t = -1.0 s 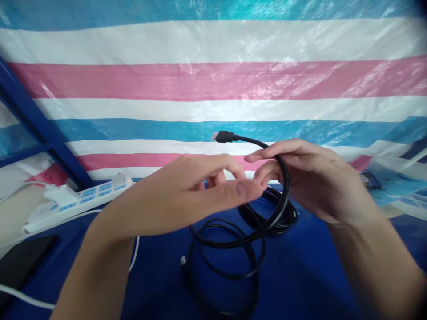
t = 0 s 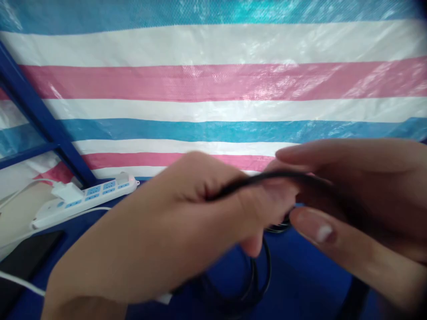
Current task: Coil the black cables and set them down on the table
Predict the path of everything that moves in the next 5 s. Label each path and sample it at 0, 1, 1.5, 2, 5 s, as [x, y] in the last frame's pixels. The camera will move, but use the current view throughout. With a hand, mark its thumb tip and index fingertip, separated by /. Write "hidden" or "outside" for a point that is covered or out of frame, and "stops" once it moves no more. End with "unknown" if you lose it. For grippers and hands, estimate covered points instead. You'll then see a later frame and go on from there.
black HDMI cable: [274, 227] [247, 235] [248, 169] [259, 239] [244, 194]
left hand: [286, 179]/[259, 264] [261, 169]/[256, 197] [185, 99]/[194, 113] [288, 249]/[318, 201] [224, 150]/[207, 169]
right hand: [292, 214]/[277, 145] [264, 189]/[245, 141] [249, 208]/[218, 149] [254, 227]/[223, 200] [335, 204]/[259, 129]

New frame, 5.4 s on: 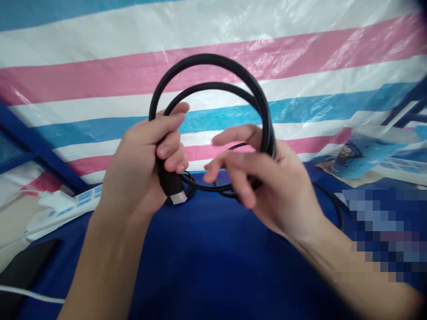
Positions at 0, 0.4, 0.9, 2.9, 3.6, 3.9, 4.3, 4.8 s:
black HDMI cable: [212, 129] [223, 159] [199, 130] [249, 172] [235, 182] [232, 157] [209, 131] [231, 187]
left hand: [186, 120]/[192, 111] [196, 140]/[196, 155] [161, 114]/[133, 132] [247, 182]/[247, 178] [250, 168]/[247, 170] [225, 128]/[212, 143] [174, 124]/[169, 148] [246, 191]/[250, 173]
right hand: [225, 158]/[214, 141] [254, 148]/[242, 154] unknown

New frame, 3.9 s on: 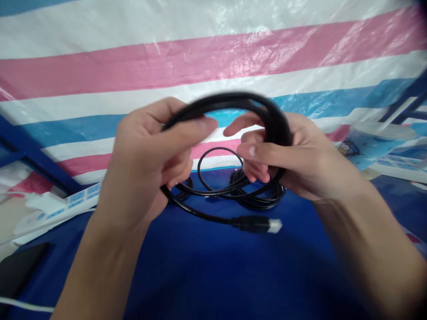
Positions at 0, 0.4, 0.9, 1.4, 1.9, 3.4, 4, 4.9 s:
black HDMI cable: [225, 156] [201, 127] [226, 188] [227, 158] [294, 193] [224, 188] [215, 150] [215, 152]
left hand: [217, 123]/[202, 140] [166, 121]/[160, 147] [242, 191]/[246, 172] [205, 109]/[202, 106] [314, 217]/[293, 160] [223, 173]/[222, 173] [183, 131]/[166, 148] [194, 139]/[182, 148]
right hand: [237, 156]/[224, 140] [312, 120]/[206, 126] [222, 182]/[222, 180] [241, 126]/[244, 132] [285, 143]/[260, 148] [230, 178]/[226, 183] [255, 108]/[226, 112] [234, 134]/[237, 140]

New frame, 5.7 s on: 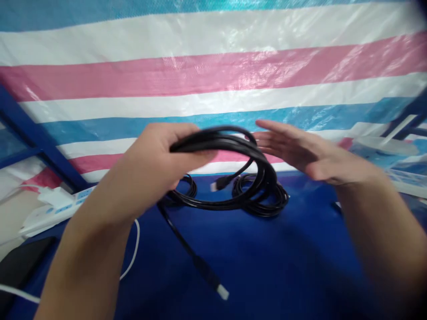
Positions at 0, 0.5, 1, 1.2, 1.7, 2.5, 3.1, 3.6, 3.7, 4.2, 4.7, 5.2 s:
black HDMI cable: [219, 169] [231, 199] [259, 127] [240, 136] [238, 191] [273, 121] [238, 168] [250, 177] [259, 176] [255, 191] stops
black HDMI cable: [180, 189] [180, 189] [180, 189] [180, 189] [180, 189] [180, 189] [180, 189] [180, 189] [180, 189] [180, 189] [180, 189] [183, 198]
left hand: [217, 153]/[207, 146] [241, 177]/[236, 182] [230, 128]/[246, 126] [223, 125]/[235, 133] [252, 167]/[244, 171] [242, 144]/[226, 144] [243, 167]/[240, 167] [240, 162]/[237, 168] [249, 166]/[245, 171] [253, 185]/[247, 181] [246, 184]/[240, 180] [204, 197]/[202, 190]
right hand: [303, 171]/[260, 125] [244, 207]/[263, 216] [290, 110]/[287, 120] [263, 130]/[258, 140] [241, 169]/[237, 175] [281, 128]/[284, 125] [248, 150]/[243, 150] [255, 159]/[245, 149] [266, 161]/[258, 154] [263, 185]/[263, 177] [267, 179]/[266, 170] [266, 180]/[259, 179]

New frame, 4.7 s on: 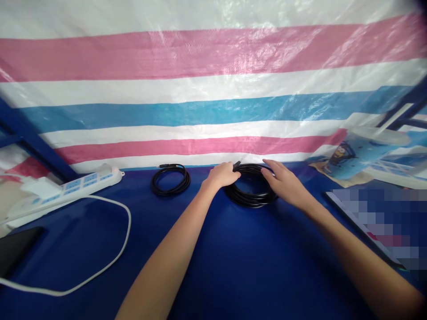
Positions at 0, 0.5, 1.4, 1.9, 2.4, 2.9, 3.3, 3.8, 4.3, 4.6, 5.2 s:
black HDMI cable: [170, 180] [169, 180] [214, 215] [211, 220] [209, 220] [212, 229] [217, 234] [218, 228] [215, 247] [216, 239] [209, 238]
left hand: [239, 175]/[233, 171] [197, 188]/[195, 181] [216, 230]/[220, 236] [204, 215]/[216, 229] [214, 237]/[213, 240] [181, 200]/[181, 199] [191, 203]/[192, 215] [186, 199]/[183, 203] [193, 206]/[192, 191] [191, 216]/[191, 205] [185, 210]/[189, 201]
right hand: [260, 170]/[260, 161] [258, 170]/[252, 169] [220, 218]/[209, 202] [221, 211]/[213, 216] [217, 209]/[209, 211] [214, 215]/[214, 212] [214, 215]/[216, 204] [219, 207]/[220, 198] [221, 205]/[225, 216] [236, 194]/[232, 211] [213, 220]/[216, 221]

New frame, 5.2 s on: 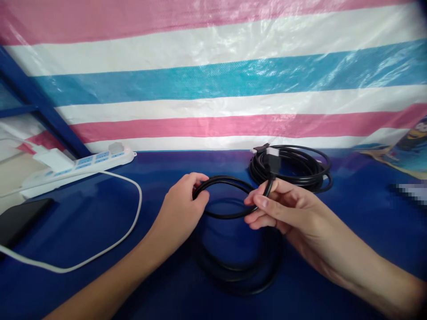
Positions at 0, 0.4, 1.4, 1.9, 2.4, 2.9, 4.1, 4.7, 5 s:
black HDMI cable: [237, 227] [253, 230] [236, 232] [234, 238] [228, 237] [245, 71] hidden hidden hidden
left hand: [205, 190]/[210, 181] [219, 204]/[229, 188] [198, 166]/[217, 173] [198, 168]/[198, 184] [187, 159]/[190, 169] unknown
right hand: [252, 199]/[252, 203] [240, 224]/[238, 217] [225, 226]/[222, 234] [224, 271]/[222, 260] [240, 233]/[244, 239] unknown

